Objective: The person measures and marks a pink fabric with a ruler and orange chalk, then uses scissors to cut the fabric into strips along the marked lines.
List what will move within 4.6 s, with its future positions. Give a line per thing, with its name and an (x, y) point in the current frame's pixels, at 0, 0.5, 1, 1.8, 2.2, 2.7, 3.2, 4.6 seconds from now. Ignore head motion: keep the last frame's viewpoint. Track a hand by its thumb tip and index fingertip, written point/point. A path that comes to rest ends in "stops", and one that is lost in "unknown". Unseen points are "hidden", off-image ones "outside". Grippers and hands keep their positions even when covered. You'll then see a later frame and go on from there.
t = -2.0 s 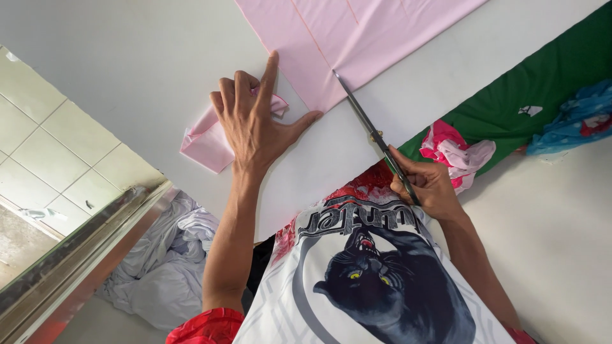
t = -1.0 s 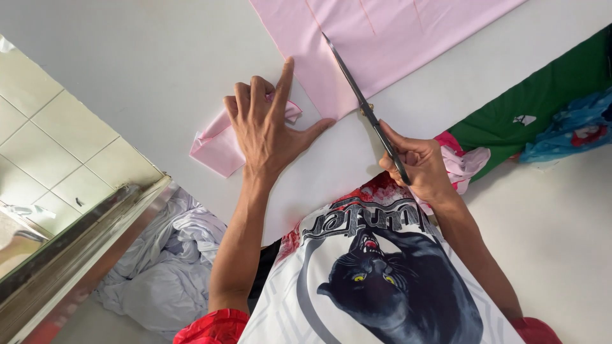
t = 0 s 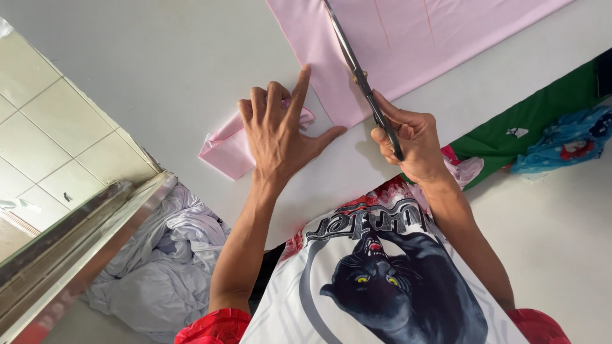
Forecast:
black tailor scissors: (361, 76) (349, 49) (337, 19) (333, 7) (339, 4) (339, 3) outside (430, 143)
left hand: (349, 126)/(308, 68) (346, 126)/(305, 70) (347, 128)/(304, 69) (346, 127)/(302, 69) (346, 128)/(303, 71) (344, 127)/(302, 72) (342, 119)/(302, 73) (383, 106)/(346, 41)
right hand: (373, 136)/(375, 94) (366, 115)/(365, 68) (355, 74)/(350, 36) (347, 58)/(336, 5) (327, 12)/outside (326, 10)/outside outside/(319, 5) (443, 183)/(442, 153)

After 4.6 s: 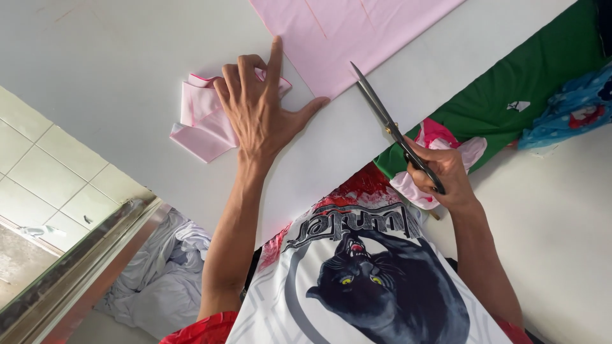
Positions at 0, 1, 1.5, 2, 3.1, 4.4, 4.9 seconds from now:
black tailor scissors: (393, 129) (382, 118) (379, 112) (371, 99) (345, 54) outside outside
right hand: (411, 167)/(406, 137) (399, 167)/(397, 130) (398, 158)/(393, 123) (390, 148)/(385, 111) (367, 104)/(359, 66) (335, 41)/outside (311, 5)/outside

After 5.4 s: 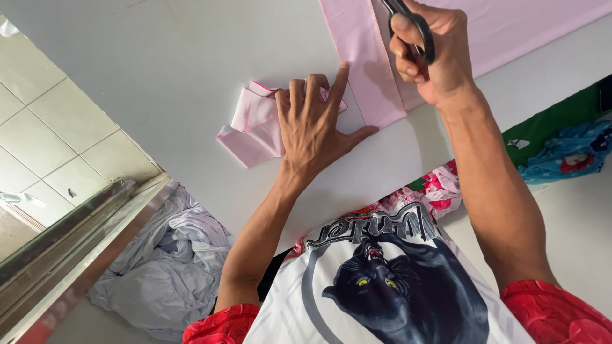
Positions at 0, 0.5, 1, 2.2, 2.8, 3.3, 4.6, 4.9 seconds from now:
black tailor scissors: (406, 15) (410, 15) (372, 15) (454, 138) (451, 127) (452, 118) (443, 54) (442, 52)
bunch of pink fabric strips: (256, 124) (256, 124) (258, 114) (284, 93) stops
left hand: (383, 125)/(345, 66) (382, 126)/(345, 67) (339, 107)/(327, 111) (419, 108)/(391, 30) (422, 109)/(389, 29) (417, 108)/(387, 28) (420, 106)/(385, 30) (415, 108)/(385, 28)
right hand: (391, 18)/(387, 16) outside/(402, 26) (389, 48)/(377, 10) (464, 186)/(465, 153) (459, 176)/(463, 140) (461, 169)/(465, 131) (450, 109)/(454, 69) (451, 102)/(453, 69)

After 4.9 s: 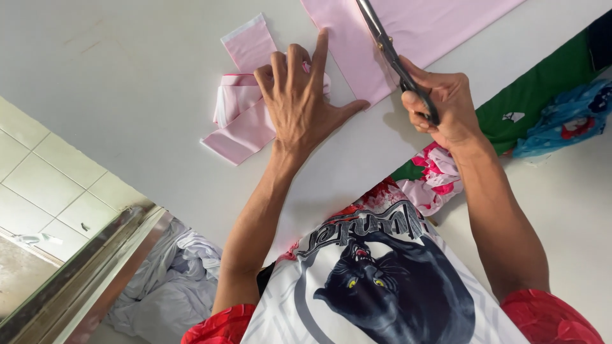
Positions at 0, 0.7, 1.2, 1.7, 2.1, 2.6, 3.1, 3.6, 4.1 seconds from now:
black tailor scissors: (386, 45) (372, 14) (369, 1) outside outside outside outside (388, 23) (514, 128)
large pink fabric sheet: (411, 29) (411, 29) (411, 29) (411, 29) (411, 29) (411, 29) outside outside outside
bunch of pink fabric strips: (242, 107) (242, 107) (242, 107) (242, 107) (242, 107) (242, 107) (242, 128) (236, 96) (387, 187)
left hand: (374, 102)/(323, 32) (370, 103)/(318, 33) (367, 105)/(317, 34) (366, 105)/(317, 35) (367, 106)/(317, 35) (368, 106)/(318, 35) (291, 128)/(283, 132) (217, 100)/(174, 56) (431, 145)/(444, 94)
right hand: (405, 92)/(401, 59) (392, 52)/(378, 29) (384, 36)/outside (374, 18)/outside outside outside (369, 43)/(389, 17) (378, 79)/(396, 58) (445, 193)/(476, 152)

